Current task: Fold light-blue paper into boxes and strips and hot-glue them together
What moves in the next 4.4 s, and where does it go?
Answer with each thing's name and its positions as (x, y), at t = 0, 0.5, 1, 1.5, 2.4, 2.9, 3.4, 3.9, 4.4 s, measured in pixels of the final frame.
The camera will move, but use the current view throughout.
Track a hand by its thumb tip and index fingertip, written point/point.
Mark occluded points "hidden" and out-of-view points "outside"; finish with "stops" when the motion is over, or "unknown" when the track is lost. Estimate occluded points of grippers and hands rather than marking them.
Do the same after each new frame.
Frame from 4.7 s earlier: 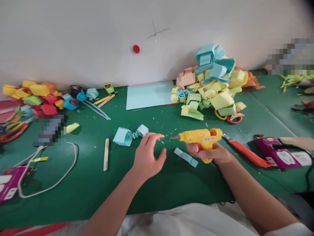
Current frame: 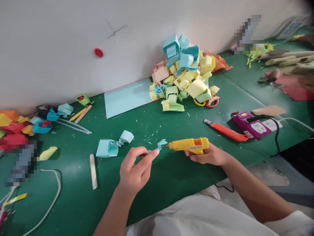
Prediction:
yellow hot glue gun: (192, 145) (192, 145) (197, 142) (191, 149) (192, 148) (191, 158) (191, 160) (191, 163) (190, 165)
folded light-blue paper strip: (158, 147) (157, 148) (147, 143) (157, 148) (159, 151) (161, 152) stops
left hand: (146, 155)/(159, 151) (145, 156)/(158, 152) (140, 147)/(145, 142) (155, 152)/(156, 151) (157, 154)/(161, 149) (159, 158)/(164, 148) (161, 157)/(164, 148) (161, 157)/(165, 149) (159, 159)/(165, 150)
right hand: (190, 161)/(188, 156) (189, 161)/(188, 156) (193, 158)/(190, 154) (193, 158)/(184, 159) (188, 157)/(185, 159) (184, 166)/(183, 161) (184, 169)/(182, 163) (184, 172)/(181, 163) (185, 162)/(181, 159)

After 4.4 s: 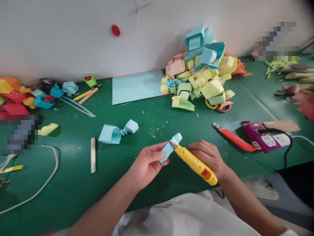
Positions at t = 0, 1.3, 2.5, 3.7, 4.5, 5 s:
yellow hot glue gun: (195, 165) (194, 153) (200, 167) (193, 165) (192, 166) (194, 162)
folded light-blue paper strip: (170, 148) (167, 146) (170, 148) (170, 146) (168, 156) (155, 142)
left hand: (166, 153)/(172, 145) (165, 151)/(168, 141) (169, 160)/(170, 153) (164, 155)/(168, 153) (163, 156)/(166, 157) (157, 150)/(157, 147)
right hand: (190, 161)/(186, 157) (203, 140)/(187, 140) (185, 181)/(182, 177) (192, 176)/(189, 184) (192, 178)/(189, 185) (192, 174)/(191, 181)

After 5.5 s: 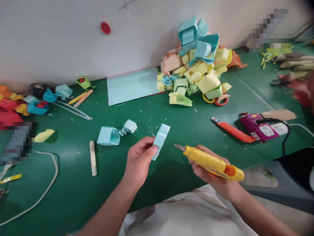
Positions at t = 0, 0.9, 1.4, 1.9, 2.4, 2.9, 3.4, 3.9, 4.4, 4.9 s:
yellow hot glue gun: (212, 164) (196, 165) (209, 163) (202, 167) (202, 166) (200, 167) (201, 167) (200, 164) (194, 157) (178, 144)
folded light-blue paper strip: (160, 141) (166, 147) (165, 146) (166, 147) (167, 147) (167, 148) (167, 148) (165, 148) (161, 147) (149, 138)
left hand: (159, 146)/(160, 142) (165, 152)/(168, 152) (165, 151)/(166, 151) (166, 152)/(169, 151) (167, 152)/(170, 152) (167, 152)/(169, 152) (168, 152)/(170, 152) (167, 152)/(171, 150) (162, 150)/(166, 151) (151, 141)/(155, 140)
right hand: (193, 167)/(194, 169) (181, 166)/(185, 166) (190, 163)/(191, 165) (187, 166)/(188, 166) (186, 165)/(188, 165) (186, 167)/(187, 167) (185, 166)/(188, 167) (185, 164)/(187, 166) (180, 158)/(182, 160) (167, 148)/(170, 148)

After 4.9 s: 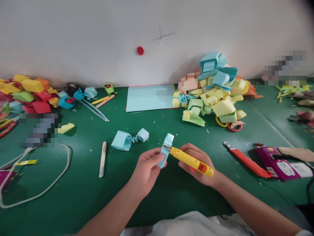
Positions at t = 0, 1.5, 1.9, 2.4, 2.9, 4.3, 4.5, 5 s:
yellow hot glue gun: (191, 162) (199, 164) stops
right hand: (180, 164)/(183, 164) (186, 164)/(186, 163) stops

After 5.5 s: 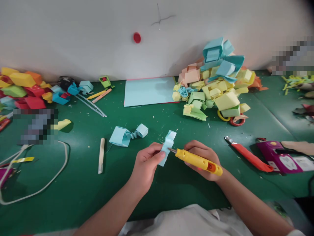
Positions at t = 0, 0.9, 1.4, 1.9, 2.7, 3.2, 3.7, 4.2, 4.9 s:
yellow hot glue gun: (199, 163) (197, 153) (198, 158) (199, 154) (194, 147) (196, 147) (196, 153) (190, 161) (188, 161)
left hand: (169, 152)/(171, 152) (166, 152)/(169, 148) (168, 151)/(171, 145) (167, 152)/(170, 147) (166, 152)/(170, 150) (168, 151)/(170, 144) stops
right hand: (185, 163)/(187, 161) (186, 162)/(185, 159) (185, 164)/(187, 163) (186, 161)/(188, 162) (193, 157)/(192, 161) (188, 158)/(186, 157) (184, 157)/(187, 158) (187, 158)/(184, 156) (185, 155)/(181, 153)

